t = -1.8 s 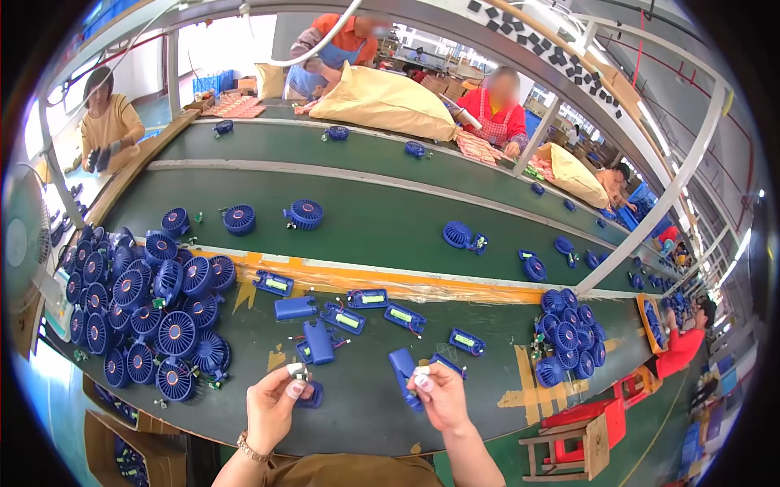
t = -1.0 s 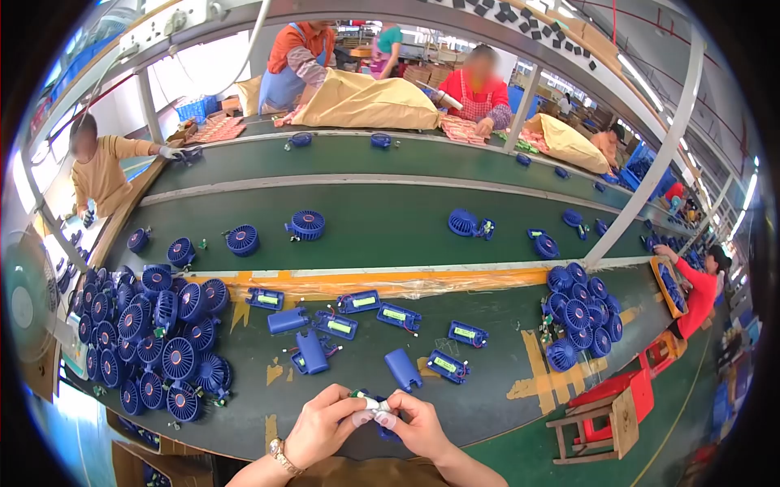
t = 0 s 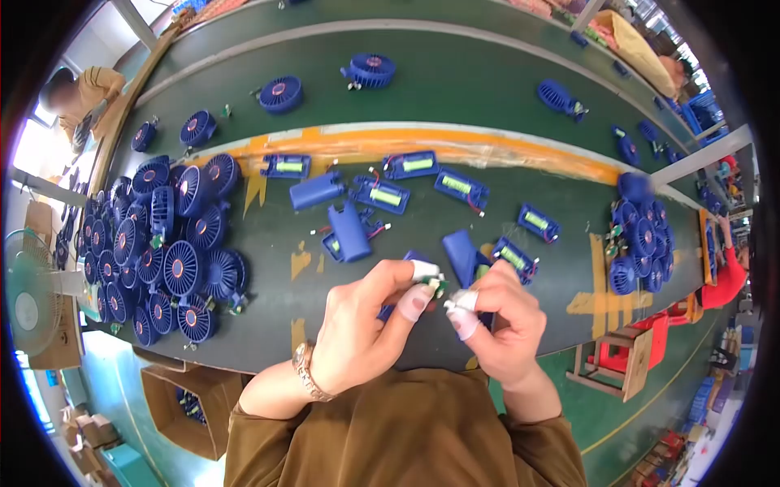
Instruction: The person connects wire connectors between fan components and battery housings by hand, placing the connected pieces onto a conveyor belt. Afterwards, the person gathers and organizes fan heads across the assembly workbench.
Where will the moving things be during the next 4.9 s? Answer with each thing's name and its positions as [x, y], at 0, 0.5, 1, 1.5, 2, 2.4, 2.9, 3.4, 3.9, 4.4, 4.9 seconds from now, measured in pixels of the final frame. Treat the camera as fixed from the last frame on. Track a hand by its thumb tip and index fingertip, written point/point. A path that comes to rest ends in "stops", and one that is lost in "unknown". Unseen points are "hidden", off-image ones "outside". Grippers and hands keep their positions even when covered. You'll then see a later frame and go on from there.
blue fan head with circuit board: [412, 265] [378, 312] [370, 315] [361, 319] [350, 351] [388, 357] [503, 157] [604, 121] stops
blue battery housing: [484, 298] [458, 254] [458, 256] [452, 260] [463, 280] [443, 311] [473, 162] [595, 129] stops
blue fan head with circuit board: [369, 71] [369, 71] [369, 71] [369, 71] [369, 71] [369, 71] [369, 71] [490, 87] [417, 293] [348, 357] [357, 320]
blue battery housing: [537, 223] [537, 223] [537, 223] [537, 223] [537, 223] [537, 223] [537, 223] [537, 223] [537, 223] [530, 226] [567, 249]
left hand: [420, 295]/[423, 275] [410, 299]/[408, 285] [403, 294]/[403, 285] [398, 304]/[395, 297] [394, 328]/[387, 326] [393, 338]/[390, 330] [446, 92]/[443, 81] [448, 90]/[452, 87] [395, 250]/[389, 245] [359, 285]/[357, 264] [382, 297]/[385, 267]
right hand: [451, 314]/[463, 312] [434, 299]/[451, 294] [434, 294]/[451, 289] [430, 309]/[449, 305] [424, 330]/[436, 329] [420, 332]/[424, 325] [548, 140]/[553, 139] [551, 157]/[558, 149] [544, 244]/[551, 241] [535, 243]/[539, 249] [566, 264]/[572, 257]

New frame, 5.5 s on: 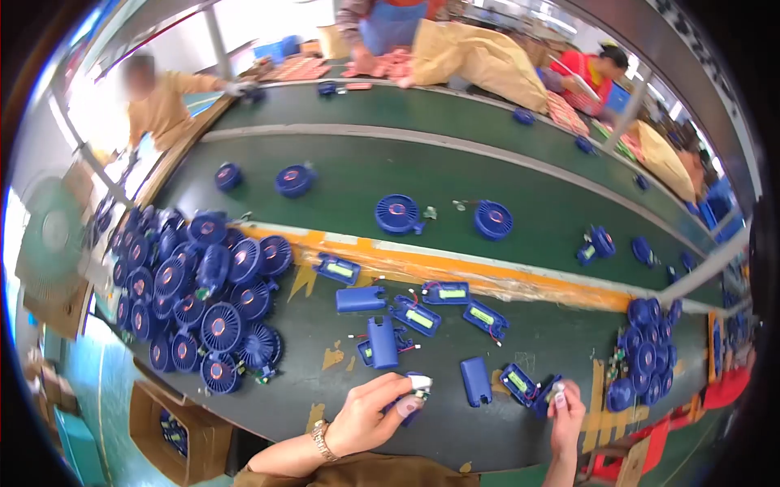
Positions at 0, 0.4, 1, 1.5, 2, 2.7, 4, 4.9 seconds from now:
blue fan head with circuit board: [408, 402] [430, 409] [429, 401] [416, 416] [411, 414] [420, 406] [632, 246] [632, 246]
blue battery housing: [547, 396] [524, 385] [477, 384] [461, 426] [449, 436] [431, 459] [617, 258] [617, 258]
blue fan head with circuit board: [396, 214] [396, 214] [396, 214] [396, 214] [396, 214] [396, 214] [504, 221] [269, 330]
blue fan head with circuit board: [492, 219] [492, 219] [492, 219] [492, 219] [492, 219] [492, 219] [562, 243] [319, 302]
left hand: [414, 402]/[419, 384] [437, 395]/[442, 382] [462, 405]/[465, 390] [461, 410]/[461, 399] [463, 415]/[460, 405] [448, 431]/[445, 423] [550, 234]/[547, 229] [277, 302]/[273, 281]
right hand: [561, 392]/[556, 385] [539, 410]/[543, 400] [477, 413]/[488, 409] [479, 415]/[491, 411] [477, 416]/[491, 416] [455, 429]/[469, 424] [548, 252]/[566, 230] [539, 389]/[556, 370]

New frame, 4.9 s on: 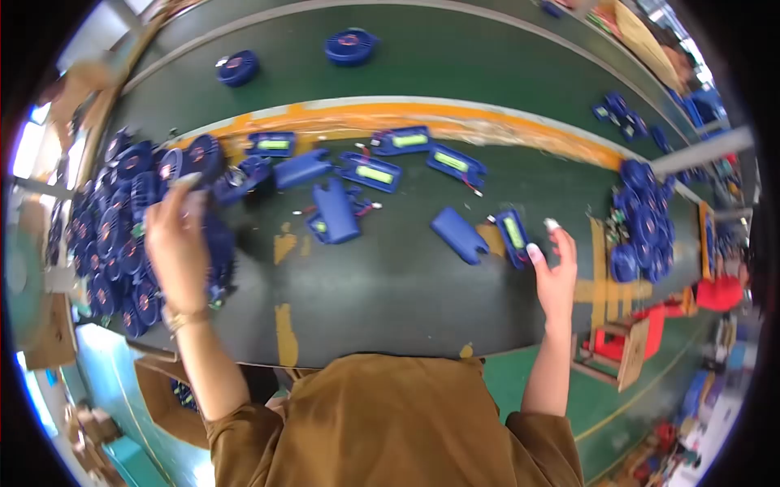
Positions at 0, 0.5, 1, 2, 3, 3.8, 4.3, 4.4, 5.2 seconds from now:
blue fan head with circuit board: [216, 241] [336, 299] [395, 272] [438, 303] [415, 314] [390, 349] [561, 108] [576, 83] [572, 72]
blue fan head with circuit board: [241, 180] [257, 217] stops
blue battery housing: [513, 237] [512, 237] [463, 277] [474, 263] [488, 258] [423, 341] [586, 130] [582, 83] [556, 77]
blue fan head with circuit board: [350, 46] [350, 46] [350, 46] [350, 46] [350, 46] [350, 46] [350, 46] [495, 56] [364, 19]
blue battery housing: [456, 164] [456, 164] [456, 164] [456, 164] [456, 164] [456, 164] [456, 164] [456, 164] [500, 174]
left hand: [195, 197]/[186, 175] [300, 277]/[278, 217] [400, 294]/[393, 254] [428, 290]/[429, 276] [406, 307]/[400, 293] [397, 326]/[396, 316] [548, 66]/[541, 60] [500, 37]/[488, 30] [447, 19]/[430, 8]
right hand: [536, 248]/[552, 224] [527, 260]/[532, 252] [477, 256]/[473, 253] [456, 288]/[458, 282] [440, 300]/[448, 292] [424, 319]/[428, 314] [597, 105]/[597, 97] [598, 71]/[597, 65] [486, 198]/[511, 171]

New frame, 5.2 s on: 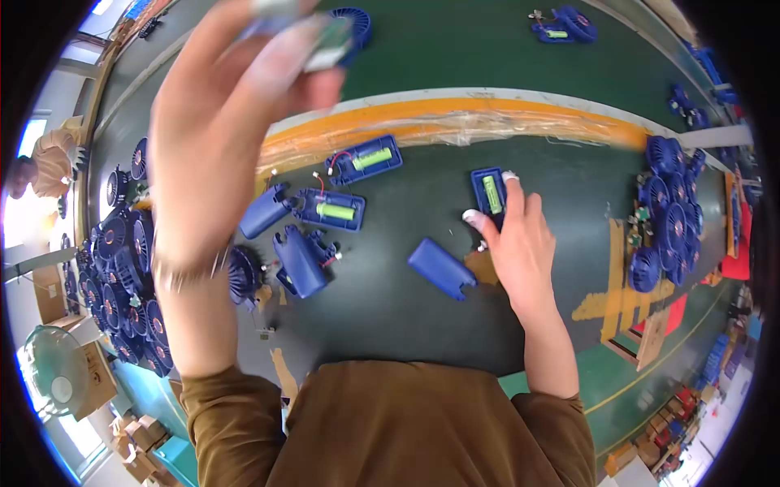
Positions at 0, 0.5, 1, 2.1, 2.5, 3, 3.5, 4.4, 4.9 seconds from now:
blue fan head with circuit board: [271, 24] [360, 368] [365, 330] [343, 306] [361, 303] [384, 337] [393, 344] [388, 332] [385, 326]
blue battery housing: [490, 195] [493, 222] [418, 310] [510, 295] [459, 367] [394, 415] [406, 412] [419, 420] [455, 345]
left hand: [308, 34]/[305, 5] [304, 375]/[306, 347] [354, 357]/[344, 326] [310, 346]/[290, 311] [310, 340]/[322, 323] [373, 383]/[366, 361] [374, 389]/[361, 364] [371, 385]/[376, 384] [375, 389]/[377, 375]
right hand: [475, 220]/[507, 182] [491, 248]/[488, 236] [514, 270]/[508, 258] [505, 311]/[504, 298] [517, 328]/[518, 318] [395, 390]/[389, 382] [391, 394]/[395, 388] [398, 401]/[408, 398] [395, 392]/[404, 392]

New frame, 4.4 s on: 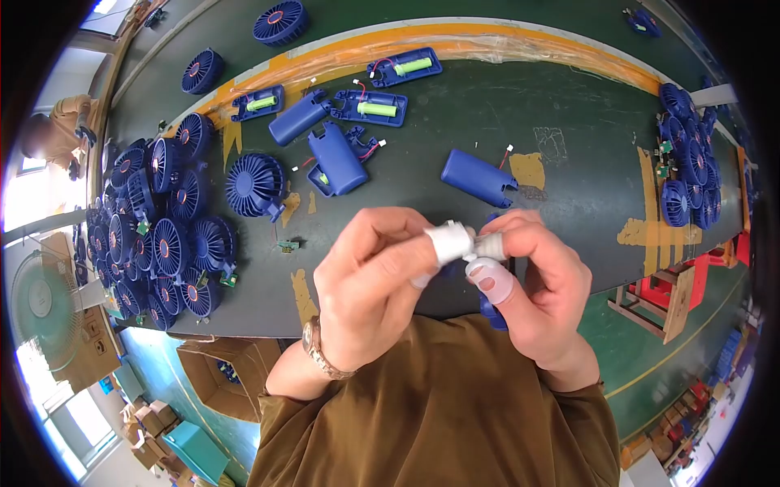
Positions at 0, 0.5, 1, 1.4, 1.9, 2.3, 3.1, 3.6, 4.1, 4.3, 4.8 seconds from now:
blue fan head with circuit board: [438, 222] [434, 216] [458, 236] [423, 226] [408, 243] [510, 104] outside stops
blue battery housing: [492, 307] [523, 208] [480, 305] [480, 322] [476, 332] [576, 58] outside stops
blue fan head with circuit board: outside outside outside outside outside outside [538, 16] [430, 247] [296, 257] [315, 258] [414, 239]
blue battery housing: [478, 178] [478, 178] [478, 178] [478, 178] [478, 178] [478, 178] [478, 178] [478, 178] [478, 179] [479, 182] [473, 283]
blue fan head with circuit board: [279, 22] [279, 22] [279, 22] [279, 22] [279, 22] [279, 22] [202, 133] [218, 150] stops
left hand: [430, 257]/[443, 236] [433, 267]/[440, 235] [426, 274]/[435, 246] [423, 283]/[428, 265] [422, 304]/[420, 287] outside [222, 160]/[206, 121] [384, 274]/[379, 237] [310, 289]/[269, 258] [314, 270]/[290, 245] [431, 273]/[427, 250]
right hand: [470, 266]/[483, 258] [460, 266]/[475, 256] [472, 269]/[477, 253] [458, 280]/[471, 265] [436, 299]/[466, 284] outside [539, 43]/[556, 3] [419, 297]/[422, 226] [509, 158]/[508, 145] [515, 167]/[505, 159] [464, 270]/[478, 260]

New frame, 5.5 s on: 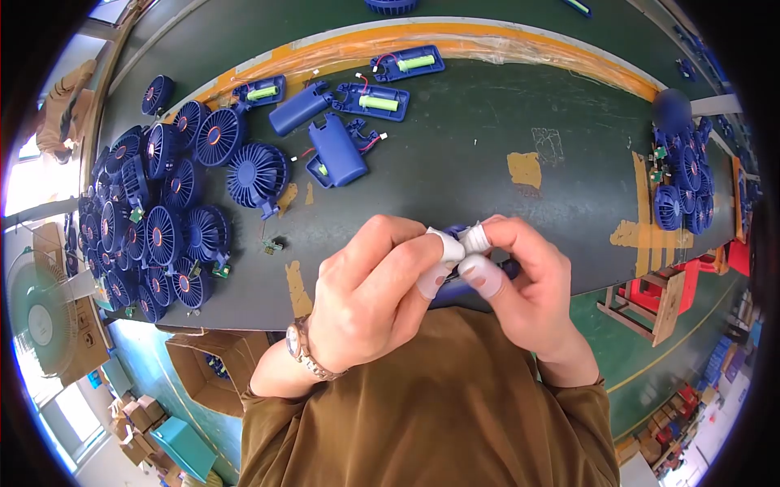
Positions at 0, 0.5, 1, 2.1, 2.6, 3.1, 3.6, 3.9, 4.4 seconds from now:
blue fan head with circuit board: [453, 237] [422, 216] [393, 255] hidden outside stops
blue battery housing: [461, 290] [455, 301] [437, 299] outside outside stops
blue fan head with circuit board: [390, 4] [390, 4] [390, 4] [390, 4] outside [428, 174] [339, 207] [360, 241] hidden
blue battery housing: [408, 63] [408, 63] [408, 63] [409, 67] [486, 86] [477, 96] [498, 136] [497, 136] [481, 131]
left hand: [430, 260]/[443, 243] [435, 265]/[432, 234] [426, 262]/[422, 245] outside outside [374, 197]/[370, 141] [343, 218]/[331, 178] [359, 233]/[334, 188] [370, 210]/[362, 146]
right hand: [462, 264]/[468, 248] [469, 257]/[472, 245] [456, 257]/[466, 246] [417, 67]/[421, 46] [495, 95]/[487, 66] [482, 94]/[477, 71] [511, 133]/[521, 111] [505, 133]/[512, 105] [492, 127]/[483, 112]

